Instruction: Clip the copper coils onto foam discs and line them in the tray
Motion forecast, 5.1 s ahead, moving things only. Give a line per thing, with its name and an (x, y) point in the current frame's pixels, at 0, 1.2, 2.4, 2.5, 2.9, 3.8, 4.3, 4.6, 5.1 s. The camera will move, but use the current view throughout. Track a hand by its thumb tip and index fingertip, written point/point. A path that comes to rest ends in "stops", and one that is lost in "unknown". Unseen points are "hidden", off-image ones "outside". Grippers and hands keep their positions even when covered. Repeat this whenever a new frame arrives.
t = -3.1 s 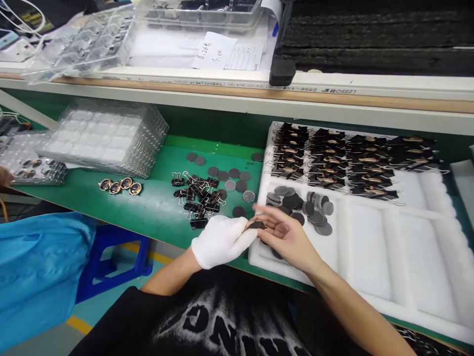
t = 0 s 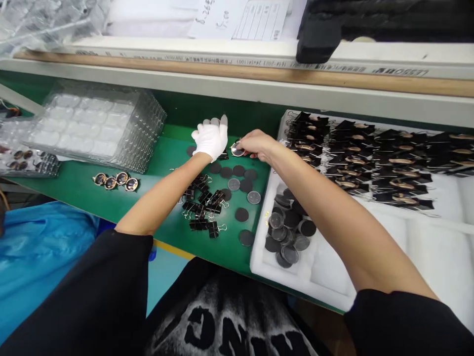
copper ring case: (238, 149) (231, 151) (200, 140) (208, 143) (212, 151) (223, 153) (218, 150) (225, 161) (250, 192)
dark foam disc: (238, 148) (231, 151) (201, 140) (209, 143) (212, 151) (223, 153) (218, 150) (225, 161) (250, 191)
black binder clip: (224, 154) (224, 155) (192, 143) (201, 144) hidden hidden (211, 151) (218, 161) (237, 179)
black binder clip: hidden hidden (227, 152) (226, 154) (227, 153) (234, 154) (230, 153) (237, 164) (258, 194)
left hand: (220, 131)/(224, 118) (223, 131)/(226, 119) (181, 118)/(193, 149) (195, 119)/(199, 146) (206, 127)/(201, 146) (215, 132)/(213, 150) (211, 126)/(207, 155) (212, 134)/(212, 161) (239, 172)/(230, 192)
right hand: (235, 150)/(237, 146) (230, 151)/(231, 149) (225, 148)/(231, 145) (228, 143)/(235, 139) (229, 119)/(233, 123) (240, 118)/(238, 126) (250, 107)/(234, 124) (251, 121)/(238, 158) (279, 159)/(259, 190)

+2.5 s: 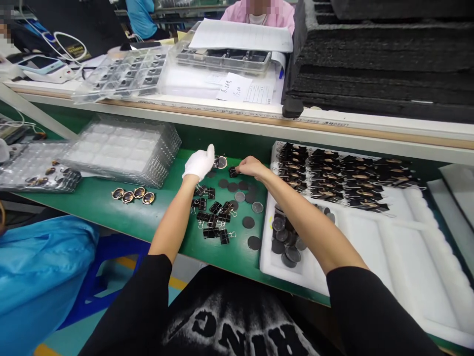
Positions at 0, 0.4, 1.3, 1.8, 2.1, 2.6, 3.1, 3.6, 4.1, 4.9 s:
copper ring case: (221, 162) (222, 169) (230, 172) (228, 168) (238, 174) (261, 194) (278, 202) (305, 224) (310, 234) (450, 184)
dark foam disc: (221, 162) (222, 169) (230, 172) (228, 168) (238, 174) (261, 193) (279, 200) (306, 221) (311, 231) (453, 181)
black binder clip: (215, 163) hidden hidden (222, 169) (233, 174) (249, 186) (272, 202) (292, 221) (298, 229) (430, 182)
black binder clip: (233, 172) (233, 172) (238, 173) (236, 171) (247, 176) (267, 194) (291, 203) (320, 233) (321, 242) outside
left hand: (212, 144)/(212, 165) (219, 150)/(212, 165) (225, 154)/(221, 169) (223, 150)/(219, 171) (231, 154)/(226, 174) (253, 178)/(245, 195) (276, 205)/(259, 201) (300, 229)/(300, 219) (309, 236)/(314, 239) (295, 221)/(298, 206)
right hand: (235, 163)/(240, 161) (235, 145)/(237, 149) (243, 145)/(241, 151) (252, 137)/(239, 149) (257, 146)/(247, 172) (280, 169)/(266, 193) (302, 178)/(279, 200) (333, 217)/(311, 229) (341, 227)/(310, 235) (451, 188)/(446, 183)

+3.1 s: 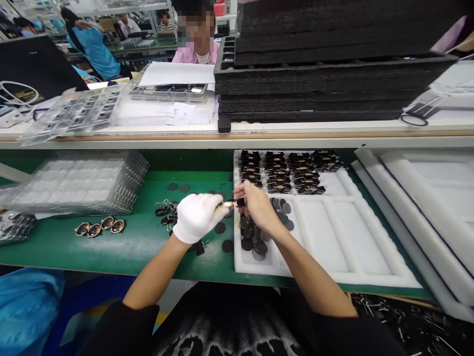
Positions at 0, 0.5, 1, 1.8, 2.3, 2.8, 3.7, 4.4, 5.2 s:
copper ring case: (231, 204) (253, 218) (261, 225) (353, 165) (336, 171) hidden hidden hidden hidden
dark foam disc: (231, 202) (253, 215) (262, 223) (353, 163) (336, 169) hidden hidden hidden hidden
black binder clip: (226, 205) (243, 218) (251, 224) (342, 166) (328, 172) hidden hidden hidden hidden
black binder clip: (241, 203) (265, 222) (270, 231) (366, 164) (345, 170) hidden hidden hidden hidden
copper ring case: (117, 226) (117, 226) (117, 226) (117, 226) (117, 226) (118, 228) (148, 226) (168, 215) (243, 240)
dark foam disc: hidden hidden hidden hidden hidden hidden (286, 225) (258, 221) (244, 235)
left hand: (227, 206)/(218, 206) (249, 223)/(250, 215) (260, 228)/(265, 229) (251, 218)/(252, 204) (228, 223)/(231, 213) (125, 229)/(112, 222) (153, 226)/(135, 218) (179, 220)/(168, 205) (247, 247)/(239, 223)
right hand: (243, 180)/(234, 202) (269, 207)/(260, 221) (281, 214)/(264, 227) (353, 167)/(351, 164) (336, 171)/(336, 167) (325, 199)/(326, 182) (286, 227)/(281, 221) (260, 219)/(260, 216) (240, 236)/(236, 230)

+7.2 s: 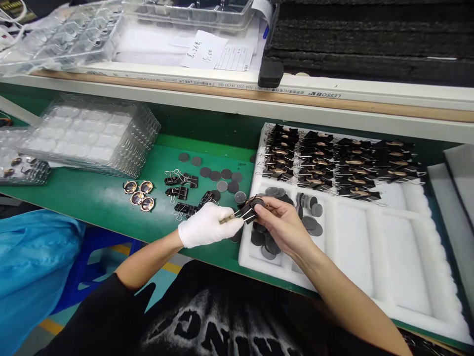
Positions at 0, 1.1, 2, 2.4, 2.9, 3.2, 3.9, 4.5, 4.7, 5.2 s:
copper ring case: (256, 206) (251, 225) (267, 225) (262, 217) (264, 221) (265, 221) (433, 187) (415, 180) (405, 181) hidden
dark foam disc: (256, 205) (253, 225) (268, 223) (262, 215) (265, 218) (266, 218) (436, 184) (417, 177) (407, 179) hidden
black binder clip: (247, 213) (267, 231) (281, 226) (280, 226) (278, 226) (280, 228) (451, 191) (430, 183) (420, 183) hidden
black binder clip: hidden (240, 216) (248, 226) (249, 217) (252, 216) (250, 219) (412, 187) (397, 179) (390, 180) hidden
copper ring case: (130, 186) (130, 186) (130, 186) (130, 186) (130, 186) (130, 186) (130, 186) (130, 186) (130, 186) (122, 190)
left hand: (241, 223)/(222, 231) (237, 227)/(215, 224) (237, 232)/(215, 229) (249, 209)/(229, 232) (264, 225)/(257, 227) (266, 226)/(258, 229) (241, 210)/(245, 193) (233, 212)/(237, 205) (207, 207)/(214, 197) (128, 190)/(123, 181)
right hand: (255, 204)/(252, 204) (249, 226)/(247, 234) (259, 230)/(255, 229) (262, 229)/(260, 216) (269, 233)/(269, 220) (271, 233)/(274, 222) (417, 193)/(412, 181) (407, 184)/(410, 174) (423, 184)/(437, 170) (306, 231)/(300, 208)

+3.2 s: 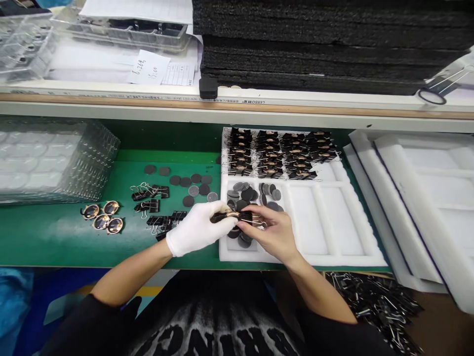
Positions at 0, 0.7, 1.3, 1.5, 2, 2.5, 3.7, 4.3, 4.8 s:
copper ring case: (233, 215) (341, 162) (337, 159) (331, 162) hidden hidden hidden hidden hidden
dark foam disc: (233, 212) (341, 160) (337, 157) (331, 159) hidden hidden hidden hidden hidden
black binder clip: (246, 218) (350, 163) (345, 160) (339, 161) hidden hidden hidden hidden hidden
black binder clip: (221, 216) (330, 164) (326, 160) (322, 162) hidden hidden hidden hidden hidden
copper ring case: (101, 222) (101, 222) (101, 222) (101, 222) (101, 226) (108, 220) (205, 218) (214, 222) (220, 208)
dark foam disc: hidden hidden hidden hidden (271, 212) (273, 210) (206, 215) (213, 221) (220, 207)
black binder clip: hidden hidden hidden hidden hidden hidden hidden (150, 195) (160, 191)
copper ring case: (91, 212) (91, 212) (91, 212) (91, 212) (83, 217) (45, 218) stops
copper ring case: (111, 208) (111, 208) (111, 208) (111, 208) (111, 208) (124, 208) (115, 205) stops
copper ring case: (115, 225) (115, 225) (115, 225) (115, 225) (115, 225) (139, 234) (129, 233) stops
left hand: (234, 218)/(228, 223) (210, 209)/(212, 194) (205, 213)/(209, 206) (179, 214)/(185, 204) (89, 216)/(82, 208) (108, 218)/(103, 209) (199, 206)/(203, 194) (212, 229)/(212, 197) (164, 188)/(155, 195)
right hand: (238, 223)/(240, 213) (333, 168)/(330, 160) (333, 163)/(333, 156) (340, 161)/(346, 150) (271, 216)/(262, 197) (276, 213)/(274, 211) (222, 227)/(205, 219) (212, 228)/(211, 232) (221, 206)/(222, 220)

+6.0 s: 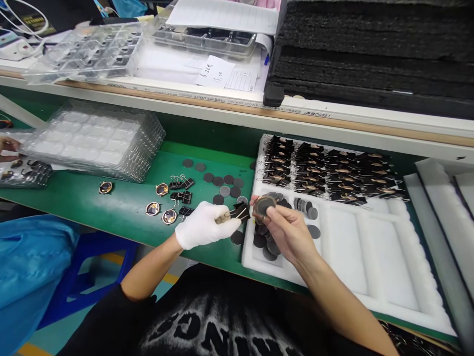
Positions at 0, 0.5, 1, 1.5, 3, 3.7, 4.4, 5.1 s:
copper ring case: (264, 207) (256, 201) (275, 201) (243, 217) (255, 219) (262, 213) (418, 206) (386, 197)
dark foam disc: (264, 206) (257, 201) (277, 200) (244, 216) (255, 217) (262, 211) (421, 203) (387, 194)
black binder clip: (241, 212) (244, 206) (268, 211) (252, 229) (268, 218) (359, 215) (462, 212) (407, 199)
black binder clip: hidden hidden hidden (235, 197) (240, 220) (249, 216) (395, 202) (371, 196)
left hand: (237, 223)/(217, 228) (242, 217)/(231, 231) (210, 190)/(207, 190) (221, 193)/(217, 206) (228, 224)/(210, 229) (249, 202)/(234, 226) (259, 239)/(264, 238) (235, 231)/(241, 235)
right hand: (265, 209)/(257, 209) (258, 203)/(251, 204) (274, 198)/(269, 198) (243, 215)/(238, 212) (249, 224)/(246, 225) (261, 222)/(253, 210) (414, 214)/(410, 203) (396, 203)/(402, 193)

